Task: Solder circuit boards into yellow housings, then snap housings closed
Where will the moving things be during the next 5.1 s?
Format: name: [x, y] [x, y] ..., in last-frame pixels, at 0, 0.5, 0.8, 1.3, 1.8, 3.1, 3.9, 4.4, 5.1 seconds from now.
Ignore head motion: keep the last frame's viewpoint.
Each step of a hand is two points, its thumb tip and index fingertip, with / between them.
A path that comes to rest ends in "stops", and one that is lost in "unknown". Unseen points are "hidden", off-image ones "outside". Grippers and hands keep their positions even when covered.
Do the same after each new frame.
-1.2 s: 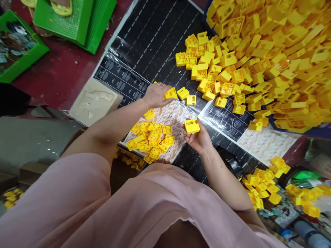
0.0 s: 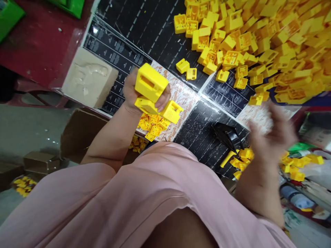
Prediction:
yellow plastic housing: [151, 83] [165, 80] [168, 84] [169, 84] [169, 86] hidden hidden hidden hidden
yellow plastic housing: [146, 106] [159, 102] [164, 102] [165, 100] [163, 105] hidden hidden hidden hidden
yellow plastic housing: [172, 112] [181, 102] [185, 99] [183, 102] [187, 100] [163, 86] hidden hidden hidden
yellow plastic housing: [183, 66] [183, 66] [183, 66] [183, 66] [183, 66] [183, 66] [177, 70] [177, 73] [173, 81]
yellow plastic housing: [191, 74] [191, 74] [191, 74] [191, 74] [191, 74] [191, 74] [191, 76] [248, 103] hidden
yellow plastic housing: hidden hidden hidden hidden hidden hidden [196, 83] [258, 113] [218, 110]
left hand: [134, 56]/[178, 87] [160, 69]/[178, 84] [165, 78]/[177, 89] [164, 73]/[180, 89] [168, 76]/[179, 93] unknown
right hand: [248, 124]/[269, 107] [173, 112]/[178, 92] [176, 108]/[182, 93] [174, 109]/[182, 96] [178, 109]/[184, 99] [166, 87]/[167, 84] [187, 80]/[194, 73] [239, 108]/[250, 103] [213, 101]/[213, 101]

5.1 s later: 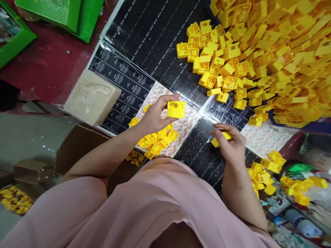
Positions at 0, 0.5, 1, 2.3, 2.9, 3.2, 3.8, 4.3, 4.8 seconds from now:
yellow plastic housing: [176, 110] [174, 106] [169, 112] hidden hidden hidden hidden hidden hidden
yellow plastic housing: [221, 139] [193, 125] [191, 124] [198, 121] [195, 124] [198, 123] [195, 123] hidden hidden
yellow plastic housing: hidden hidden hidden [175, 95] [175, 96] [178, 96] [178, 101] hidden hidden
yellow plastic housing: hidden hidden hidden [195, 89] [195, 89] [195, 89] [195, 89] [196, 89] [190, 100]
yellow plastic housing: hidden hidden hidden [205, 84] [205, 84] [205, 84] [205, 84] [203, 85] [202, 102]
left hand: [181, 121]/[176, 102] [178, 118]/[171, 100] [170, 119]/[169, 107] [173, 84]/[178, 89] [173, 88]/[180, 92] [174, 88]/[184, 90] [174, 92]/[182, 96] [192, 95]/[194, 85] [187, 106]/[192, 93]
right hand: [215, 130]/[216, 128] [182, 119]/[183, 112] [182, 122]/[181, 118] [201, 92]/[187, 102] [195, 98]/[182, 104] [199, 99]/[188, 109] [192, 103]/[186, 115] [202, 90]/[206, 77] [197, 107]/[208, 98]

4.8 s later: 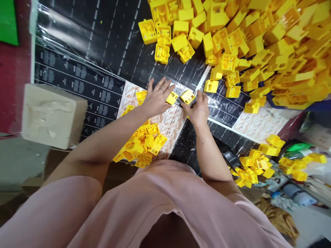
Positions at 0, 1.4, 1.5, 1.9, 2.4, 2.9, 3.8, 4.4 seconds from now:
yellow plastic housing: [162, 54] [164, 36] [165, 38] [151, 82] stops
yellow plastic housing: hidden [180, 43] [179, 45] [179, 90] [195, 93] [191, 94] hidden hidden
left hand: [172, 104]/[174, 87] [170, 60]/[173, 34] [167, 62]/[173, 45] [152, 99]/[156, 93] [173, 123]/[176, 110] [173, 121]/[175, 113] [141, 144]/[146, 136] [139, 126]/[137, 118]
right hand: [183, 103]/[194, 90] [178, 45]/[184, 28] [180, 52]/[180, 36] [178, 90]/[177, 92] [204, 93]/[183, 93] [199, 93]/[181, 95] [154, 128]/[160, 112] unknown

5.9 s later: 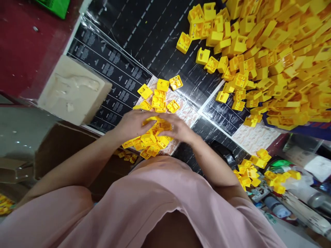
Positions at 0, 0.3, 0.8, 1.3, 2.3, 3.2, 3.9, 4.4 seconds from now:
yellow plastic housing: [176, 83] [174, 81] [184, 96] [183, 99] hidden hidden hidden hidden
yellow plastic housing: [162, 85] [164, 86] [167, 94] [165, 95] hidden hidden hidden hidden
bunch of yellow housings: [151, 132] [151, 132] [151, 132] [151, 132] [148, 128] [107, 152] [112, 154] [112, 154]
handful of yellow housings: hidden hidden hidden hidden [162, 98] [162, 98] [135, 130] hidden
left hand: [156, 120]/[160, 114] [163, 88]/[167, 80] [164, 86]/[168, 93] [160, 88]/[163, 94] [140, 102]/[138, 105] unknown
right hand: [160, 130]/[158, 113] [168, 85]/[168, 75] [191, 93]/[179, 90] [191, 93]/[179, 94] [164, 126]/[163, 108] [129, 169]/[115, 161] [134, 146]/[128, 123] [143, 123]/[139, 118]

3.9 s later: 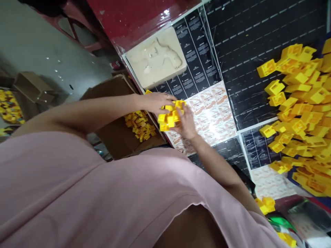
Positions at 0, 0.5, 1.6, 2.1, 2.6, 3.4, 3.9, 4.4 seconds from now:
blue crate of yellow housings: [317, 124] [317, 124] hidden hidden [310, 150] stops
yellow plastic housing: hidden hidden hidden hidden hidden [206, 133] [214, 138] [214, 143]
left hand: [169, 114]/[173, 110] [159, 105]/[162, 106] unknown
right hand: [166, 129]/[173, 107] [189, 114]/[187, 108] outside outside [266, 88]/[277, 84] [207, 136]/[208, 128] [221, 140]/[217, 135] [222, 147]/[218, 142]

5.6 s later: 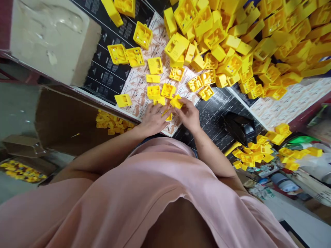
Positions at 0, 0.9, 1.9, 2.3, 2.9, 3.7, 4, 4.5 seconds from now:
yellow plastic housing: [168, 116] [175, 108] [151, 113] hidden hidden hidden hidden hidden
yellow plastic housing: [176, 102] [191, 103] [172, 103] [170, 102] [172, 99] [174, 97] [170, 98] [171, 98]
yellow plastic housing: hidden hidden [156, 101] [157, 101] [148, 90] [158, 98] [161, 105] [164, 105]
left hand: [166, 120]/[170, 110] [171, 102]/[174, 102] [151, 111]/[151, 109] [157, 107]/[158, 98] [141, 89]/[142, 86] [152, 96]/[155, 88] [159, 99]/[164, 94] [168, 97]/[170, 100]
right hand: [176, 107]/[175, 102] [194, 102]/[189, 97] [170, 112]/[173, 102] [170, 108]/[171, 104] [175, 96]/[171, 103] [175, 97]/[175, 95] [169, 106]/[174, 94] [169, 106]/[173, 94]

